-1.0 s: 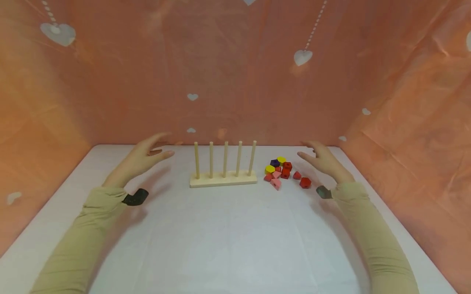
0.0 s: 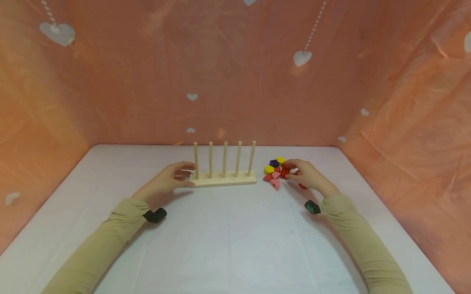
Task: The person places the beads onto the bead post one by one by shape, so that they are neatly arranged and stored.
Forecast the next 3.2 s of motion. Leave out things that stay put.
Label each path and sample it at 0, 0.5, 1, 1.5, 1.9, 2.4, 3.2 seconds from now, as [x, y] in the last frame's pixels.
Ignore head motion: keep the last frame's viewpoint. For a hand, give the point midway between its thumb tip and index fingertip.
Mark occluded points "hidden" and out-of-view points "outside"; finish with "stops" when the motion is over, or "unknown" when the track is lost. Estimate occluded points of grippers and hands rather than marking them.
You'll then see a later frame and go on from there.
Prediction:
red polygonal wooden bead: [285, 173] [284, 173] [285, 174] [287, 171] [289, 160] [269, 136] [217, 132]
right hand: [282, 170] [281, 172] [283, 175] [285, 174] [285, 162] [266, 138] [213, 133]

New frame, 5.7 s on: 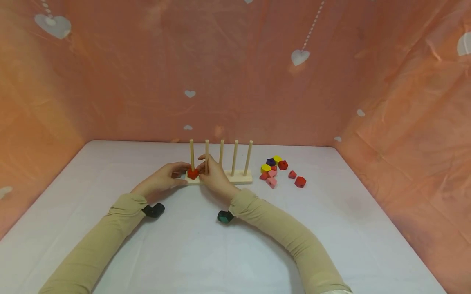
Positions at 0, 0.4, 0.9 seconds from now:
right hand: [196, 167] [197, 168] [211, 174]

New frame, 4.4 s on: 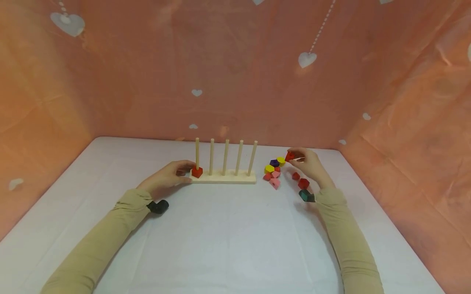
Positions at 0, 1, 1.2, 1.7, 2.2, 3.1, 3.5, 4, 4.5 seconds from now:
red square wooden bead: [290, 156] [246, 121] [235, 121] [207, 128] [195, 137] [197, 150] [198, 164] stops
right hand: [286, 156] [243, 121] [232, 122] [204, 128] [191, 136] [195, 147] [197, 159] [199, 163] [213, 170]

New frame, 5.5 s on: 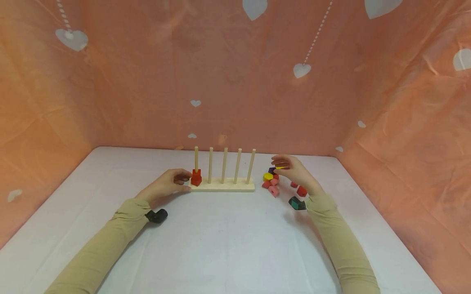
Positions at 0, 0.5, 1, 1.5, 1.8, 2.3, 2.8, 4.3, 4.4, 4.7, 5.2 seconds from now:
dark blue square wooden bead: [272, 171] [272, 171] [273, 170] [274, 162] [272, 151] [253, 137] [219, 135] [196, 166] stops
right hand: [270, 165] [269, 168] [269, 170] [269, 161] [267, 151] [249, 136] [215, 134] [196, 160] [196, 163] [198, 165] [205, 172]

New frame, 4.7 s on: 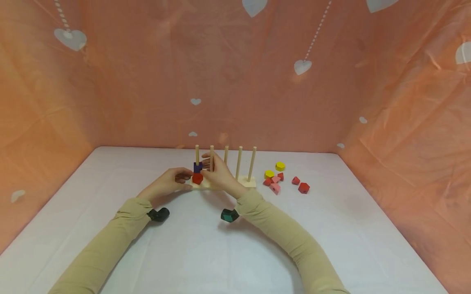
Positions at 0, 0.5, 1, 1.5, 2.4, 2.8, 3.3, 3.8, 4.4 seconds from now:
right hand: [199, 164] [206, 170] [228, 172] [265, 159] [266, 178] [264, 182] [260, 183] [258, 184] [255, 186]

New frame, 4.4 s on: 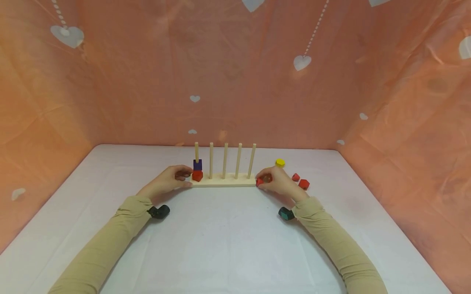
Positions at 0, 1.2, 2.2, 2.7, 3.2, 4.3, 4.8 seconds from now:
red triangular wooden bead: [260, 181] [260, 179] [272, 139] [249, 129] [219, 133] [212, 141] [212, 143]
right hand: [254, 184] [254, 181] [267, 141] [245, 131] [215, 136] [207, 143] [207, 144]

